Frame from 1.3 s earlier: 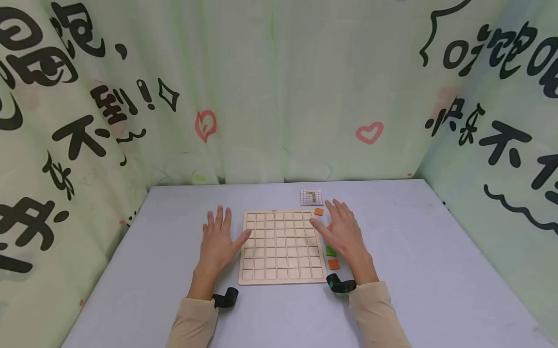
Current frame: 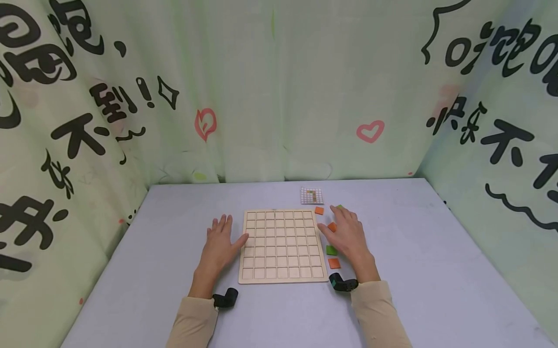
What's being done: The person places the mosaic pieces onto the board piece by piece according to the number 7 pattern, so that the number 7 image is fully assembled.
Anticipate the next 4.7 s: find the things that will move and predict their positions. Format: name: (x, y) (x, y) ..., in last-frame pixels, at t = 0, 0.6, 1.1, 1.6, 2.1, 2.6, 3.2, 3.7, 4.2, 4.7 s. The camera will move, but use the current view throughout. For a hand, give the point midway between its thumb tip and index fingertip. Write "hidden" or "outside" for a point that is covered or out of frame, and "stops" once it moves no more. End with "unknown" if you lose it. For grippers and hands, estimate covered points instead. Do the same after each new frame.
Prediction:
left hand: (247, 224) (252, 228) (255, 235) (255, 245) (257, 255) (257, 260) unknown
right hand: (332, 214) (336, 217) (337, 219) (339, 221) stops

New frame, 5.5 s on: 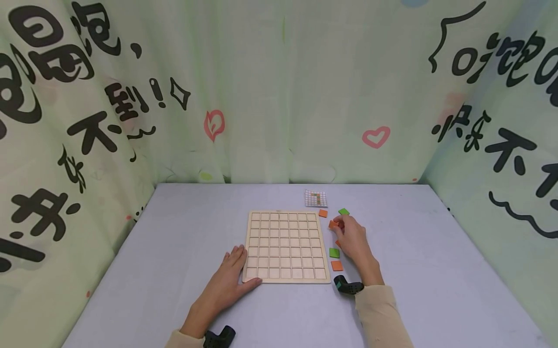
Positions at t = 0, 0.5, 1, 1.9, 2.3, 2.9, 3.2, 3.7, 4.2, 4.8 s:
orange square mosaic tile: (333, 225) (329, 222) (322, 221) (307, 222) (299, 220) (287, 219) (282, 221) (278, 223) stops
right hand: (340, 222) (336, 220) (329, 220) (315, 220) (307, 218) (295, 217) (291, 219) (286, 220) stops

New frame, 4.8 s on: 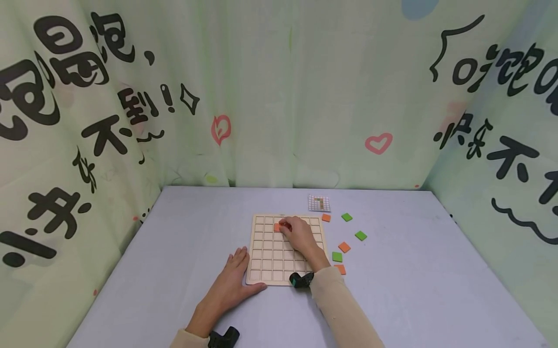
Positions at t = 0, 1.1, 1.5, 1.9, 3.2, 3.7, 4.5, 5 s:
right hand: (286, 224) (288, 225) (288, 225) (288, 227) (293, 224) (309, 218) (334, 214) (346, 215)

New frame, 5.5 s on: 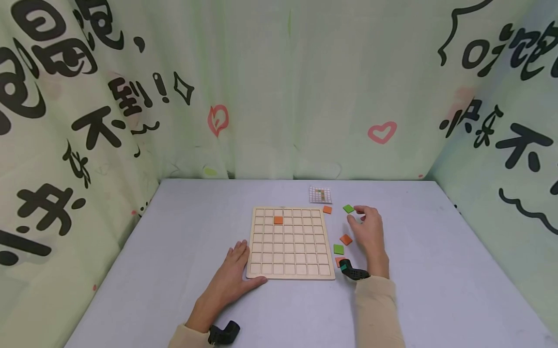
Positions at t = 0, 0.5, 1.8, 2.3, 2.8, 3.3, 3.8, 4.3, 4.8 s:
green square mosaic tile: hidden hidden (366, 227) (365, 226) (364, 226) (362, 221) (352, 213) (343, 211) (329, 206)
right hand: (358, 211) (365, 215) (367, 224) (367, 223) (367, 223) (365, 220) (357, 213) (350, 208) (337, 206)

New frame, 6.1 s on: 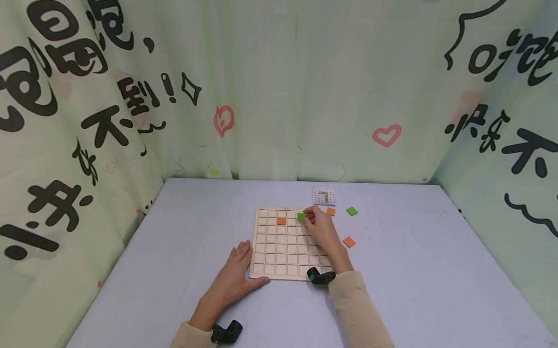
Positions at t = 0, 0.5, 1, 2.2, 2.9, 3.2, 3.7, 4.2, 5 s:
green square mosaic tile: (301, 217) (294, 218) (293, 220) stops
right hand: (310, 214) (303, 214) (301, 216) (299, 218) (298, 220) (298, 220) (299, 219) (300, 219) (306, 215)

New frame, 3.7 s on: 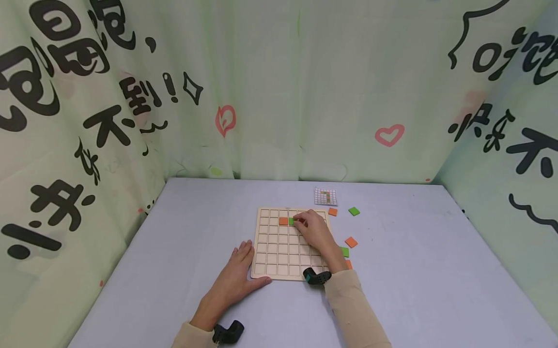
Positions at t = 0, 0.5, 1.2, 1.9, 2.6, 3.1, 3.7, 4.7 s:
right hand: (300, 219) (302, 219) (307, 215) (317, 211) (331, 209) (335, 211) (340, 213) (341, 211)

